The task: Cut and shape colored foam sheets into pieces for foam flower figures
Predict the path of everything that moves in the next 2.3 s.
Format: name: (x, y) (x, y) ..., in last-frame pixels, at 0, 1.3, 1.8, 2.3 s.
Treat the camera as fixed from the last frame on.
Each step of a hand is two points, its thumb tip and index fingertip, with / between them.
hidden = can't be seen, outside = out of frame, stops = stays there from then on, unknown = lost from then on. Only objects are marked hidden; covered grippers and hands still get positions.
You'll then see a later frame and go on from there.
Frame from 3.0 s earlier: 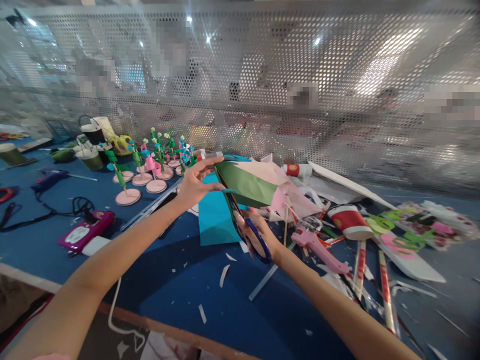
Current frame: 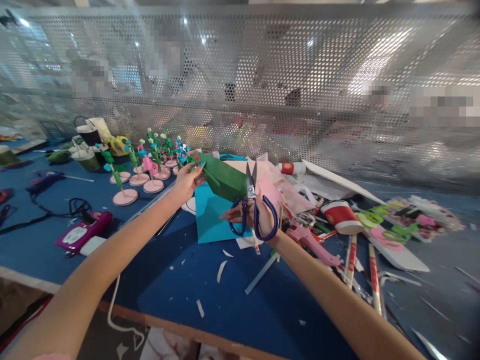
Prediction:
blue-handled scissors: (253, 200) (244, 204) (236, 206) hidden
narrow green foam strip: hidden (206, 167) (217, 168) (214, 163)
left hand: (204, 166)/(201, 164) (197, 153)/(189, 157) (202, 154)/(195, 156) (197, 150)/(190, 151)
right hand: (258, 187)/(241, 211) (233, 202)/(239, 201) (231, 210)/(220, 214) unknown

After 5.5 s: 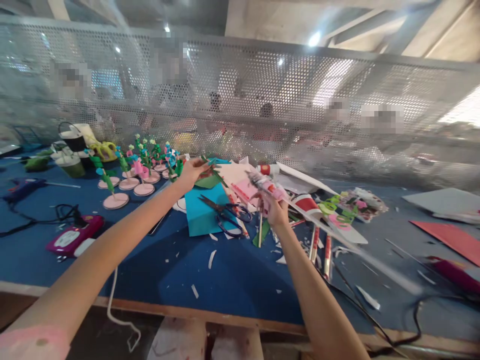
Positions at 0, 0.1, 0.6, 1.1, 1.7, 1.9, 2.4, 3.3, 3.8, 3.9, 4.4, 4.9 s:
narrow green foam strip: (215, 174) (211, 182) (212, 191) (212, 192) (212, 192) (212, 192) (211, 190) (206, 186) (205, 184) (203, 181) (206, 184) (210, 192)
pink hot glue gun: hidden (260, 193) (239, 204) (237, 205) (238, 205) (238, 205) (237, 205) (237, 205) (238, 207) (242, 205) hidden hidden
left hand: (214, 162)/(209, 164) (206, 167)/(202, 169) (211, 180)/(206, 181) (211, 181)/(206, 182) (211, 181)/(207, 181) (210, 180)/(206, 180) (209, 178)/(205, 179) (205, 174)/(201, 175) (201, 170)/(197, 170) (199, 167)/(195, 169) (199, 168)/(196, 171) (206, 176)/(204, 176)

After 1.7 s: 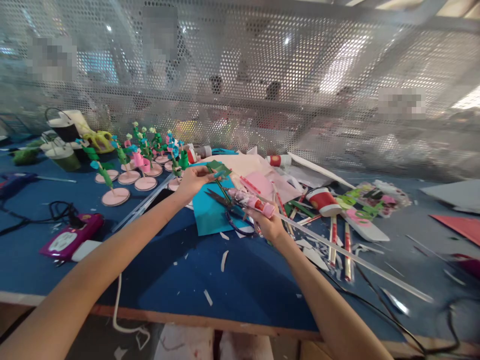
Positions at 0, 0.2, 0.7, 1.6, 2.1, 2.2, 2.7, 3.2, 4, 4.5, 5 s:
narrow green foam strip: (223, 188) (222, 188) (221, 186) (215, 181) (214, 178) (212, 175) (215, 178) (220, 188) (223, 194) stops
pink hot glue gun: (253, 203) (253, 203) (252, 203) (251, 203) (252, 204) (257, 203) hidden hidden (302, 237) stops
thin wooden stick: (278, 227) (278, 227) (278, 227) (278, 227) (278, 227) (278, 227) (278, 227) (278, 227) (274, 232) (254, 214) (228, 192)
left hand: (222, 175)/(215, 175) (221, 174)/(215, 174) (220, 172)/(214, 173) (215, 167)/(208, 168) (210, 163)/(204, 163) (207, 159)/(202, 161) (208, 161)/(204, 163) (216, 170)/(212, 169) (221, 174)/(219, 170) (221, 172)/(221, 168) (225, 178)/(224, 176)
right hand: (244, 209)/(253, 216) (244, 209)/(253, 216) (244, 208)/(255, 216) (244, 210)/(255, 218) (246, 210)/(254, 217) (250, 207)/(258, 214) (296, 208)/(311, 205) (271, 207)/(270, 197) (274, 212)/(272, 210) (277, 198)/(277, 197) (244, 202)/(239, 203)

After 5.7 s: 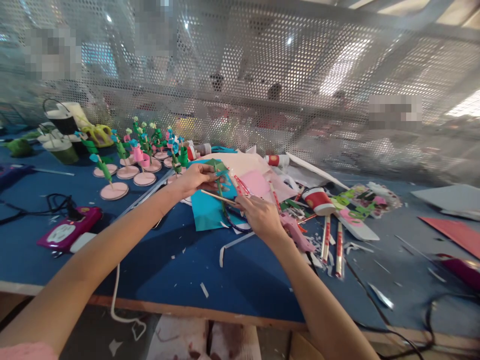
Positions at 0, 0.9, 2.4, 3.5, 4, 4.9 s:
narrow green foam strip: (221, 189) (220, 191) (218, 194) (215, 195) (224, 198) (232, 184)
thin wooden stick: (223, 199) (231, 190) (224, 199) (245, 192) (244, 210) (244, 210)
left hand: (223, 176)/(219, 176) (224, 176)/(219, 176) (223, 182)/(221, 180) (224, 179)/(217, 174) (228, 187)/(223, 180) (232, 199)/(231, 194)
right hand: (237, 203)/(234, 207) (243, 200)/(238, 204) (236, 206)/(234, 208) (246, 194)/(244, 201) (229, 204)/(228, 202) (223, 205)/(228, 209)

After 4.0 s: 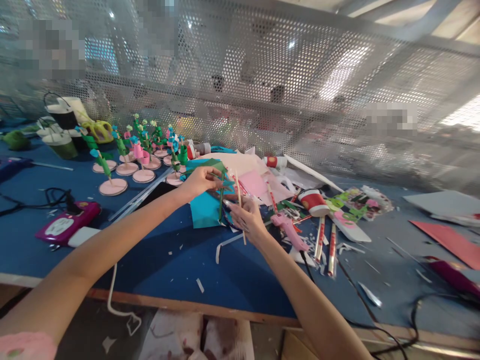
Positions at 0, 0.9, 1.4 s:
narrow green foam strip: (222, 196) (230, 183) (209, 183)
left hand: (226, 185)/(222, 178) (230, 197)/(229, 193) (211, 188)/(211, 183)
right hand: (227, 202)/(226, 200) (221, 203)/(226, 207) (241, 198)/(250, 195)

